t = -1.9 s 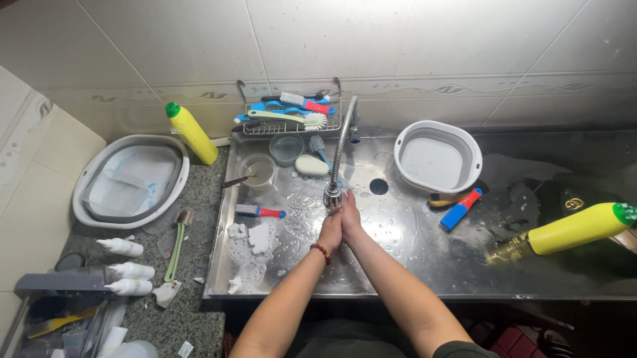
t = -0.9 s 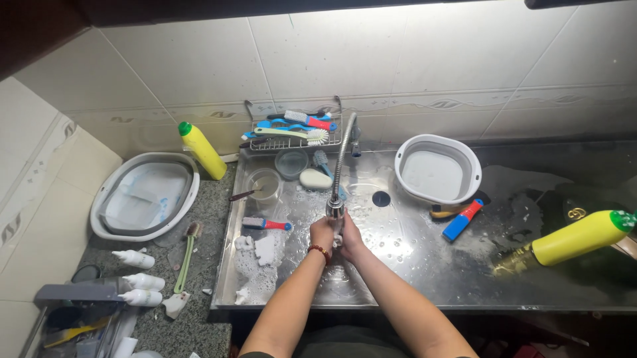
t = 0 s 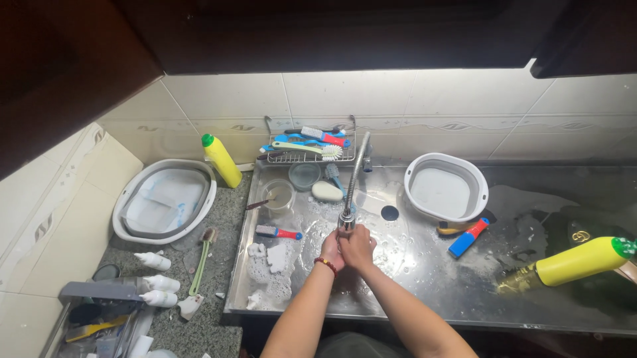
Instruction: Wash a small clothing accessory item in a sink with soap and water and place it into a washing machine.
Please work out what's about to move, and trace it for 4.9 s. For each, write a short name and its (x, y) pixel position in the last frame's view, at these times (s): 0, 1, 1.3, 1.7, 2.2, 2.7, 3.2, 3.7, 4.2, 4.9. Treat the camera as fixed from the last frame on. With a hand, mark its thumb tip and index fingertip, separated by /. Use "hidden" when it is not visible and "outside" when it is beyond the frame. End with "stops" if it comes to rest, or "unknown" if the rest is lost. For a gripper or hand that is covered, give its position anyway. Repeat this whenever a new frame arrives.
left hand: (336, 228)/(347, 229) (350, 219)/(354, 223) (350, 226)/(357, 225) (343, 221)/(348, 226) (343, 220)/(345, 223) (345, 226)/(348, 224) (336, 230)/(344, 227) (344, 234)/(348, 233) (345, 232)/(348, 235) (330, 239)/(337, 239)
right hand: (341, 233)/(347, 231) (355, 224)/(342, 223) (359, 219)/(345, 218) (344, 221)/(334, 225) (345, 221)/(334, 223) (350, 217)/(334, 223) (337, 235)/(336, 239) (347, 243)/(347, 231) (366, 232)/(347, 235) (338, 237)/(335, 238)

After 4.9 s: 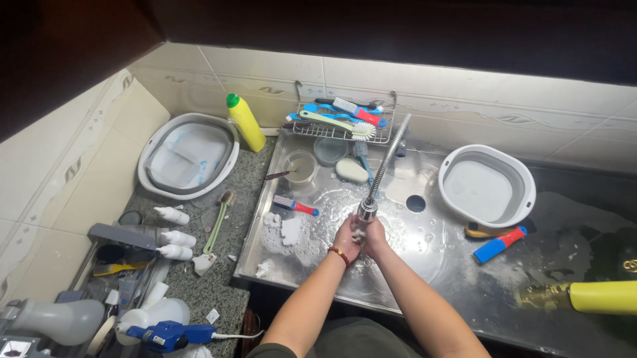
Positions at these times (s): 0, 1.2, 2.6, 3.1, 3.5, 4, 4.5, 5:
bundle of white shoelaces: (358, 234) (342, 227) (388, 243) (409, 203) (382, 222) (350, 245) (348, 240) (339, 236)
chrome tap lever: (401, 148) (400, 158) (412, 156) stops
left hand: (352, 216)/(359, 216) (337, 208)/(348, 208) (355, 225)/(366, 232) (345, 236)/(348, 239) (354, 220)/(373, 215) (343, 225)/(352, 234) (336, 219)/(351, 226) (328, 220)/(350, 215)
right hand: (361, 215)/(358, 216) (406, 176)/(406, 154) (381, 238)/(385, 236) (395, 211)/(402, 209) (348, 243)/(362, 215) (354, 259)/(356, 256) (376, 265)/(376, 259) (383, 277)/(381, 275)

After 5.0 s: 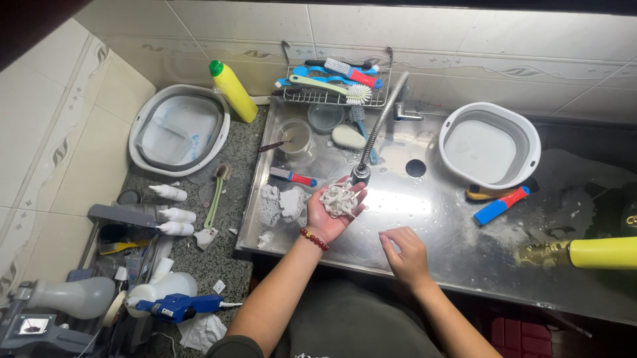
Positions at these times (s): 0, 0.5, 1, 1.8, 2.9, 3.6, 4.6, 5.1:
bundle of white shoelaces: (338, 199) (343, 196) (340, 191) hidden (347, 207) outside outside outside
left hand: (327, 184)/(349, 176) (329, 179)/(356, 169) (319, 173)/(347, 158) (335, 135)/(333, 153) (324, 194)/(349, 180) outside/(280, 346) outside outside
right hand: (383, 238)/(382, 236) (351, 220)/(354, 203) (359, 220)/(354, 210) (400, 232)/(396, 232) (375, 238)/(377, 208) (325, 328)/(315, 322) unknown

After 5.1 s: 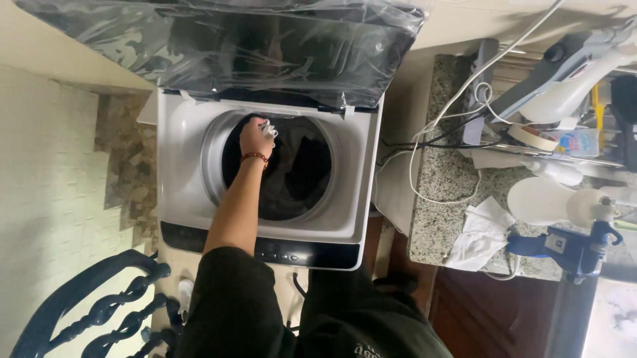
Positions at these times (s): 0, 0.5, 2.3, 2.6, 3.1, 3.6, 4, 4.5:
dark plastic-wrapped washing machine lid: (249, 50) (249, 50) (249, 50) (249, 50) (249, 50) (249, 50) (272, 76) (288, 153)
left hand: (269, 131)/(262, 120) (254, 153)/(250, 145) (373, 167)/(375, 149) (357, 154)/(352, 137) (329, 151)/(324, 134) (220, 60)/(210, 39) (247, 83)/(231, 68) (272, 216)/(274, 199)

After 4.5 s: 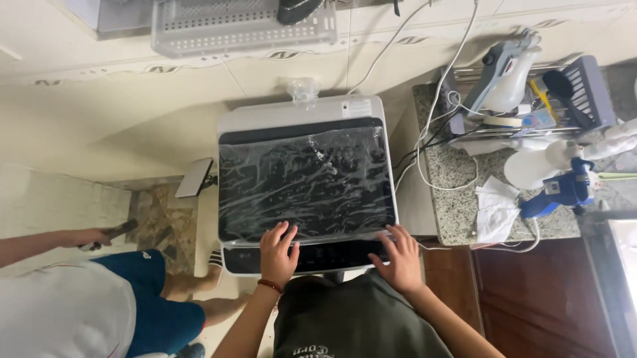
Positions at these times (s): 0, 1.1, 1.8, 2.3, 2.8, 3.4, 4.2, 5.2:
dark plastic-wrapped washing machine lid: (304, 181) (299, 164) stops
left hand: (296, 244)/(295, 227) (286, 263)/(267, 230) (287, 268)/(267, 236) (281, 266)/(261, 234) (298, 277)/(317, 260) (280, 267)/(296, 250) (418, 320)/(429, 321) outside
right hand: (374, 254)/(383, 231) (357, 257)/(367, 226) (378, 277)/(380, 256) (374, 278)/(374, 259) (370, 280)/(372, 262) (371, 305)/(381, 290) outside outside

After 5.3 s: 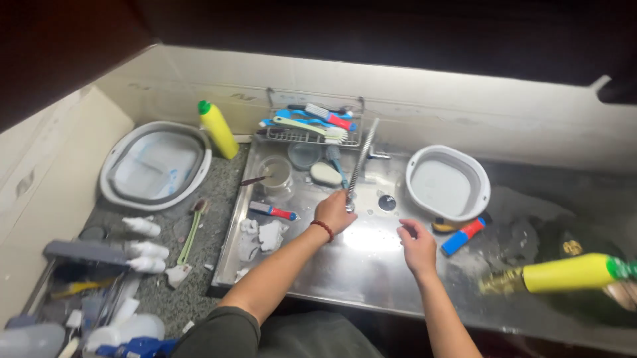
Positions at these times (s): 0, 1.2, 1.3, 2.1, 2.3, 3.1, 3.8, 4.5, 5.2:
flexible chrome faucet hose with spray head: (361, 163) (343, 146) (339, 146) (325, 127) (323, 130) (320, 132) (315, 133) (319, 134) (320, 135)
left hand: (354, 207)/(346, 195) (287, 261)/(281, 257) (273, 283)/(268, 280) (251, 311)/(247, 308) (252, 301)/(247, 297) (244, 300)/(239, 297) (249, 305)/(243, 301) (241, 316)/(238, 313) (240, 318)/(238, 314)
right hand: (400, 227)/(401, 220) (323, 188)/(321, 179) (316, 184)/(315, 178) (290, 157)/(289, 153) (290, 160)/(288, 158) (291, 163)/(288, 162) (289, 164)/(286, 163) (290, 169)/(287, 169) (290, 171)/(287, 172)

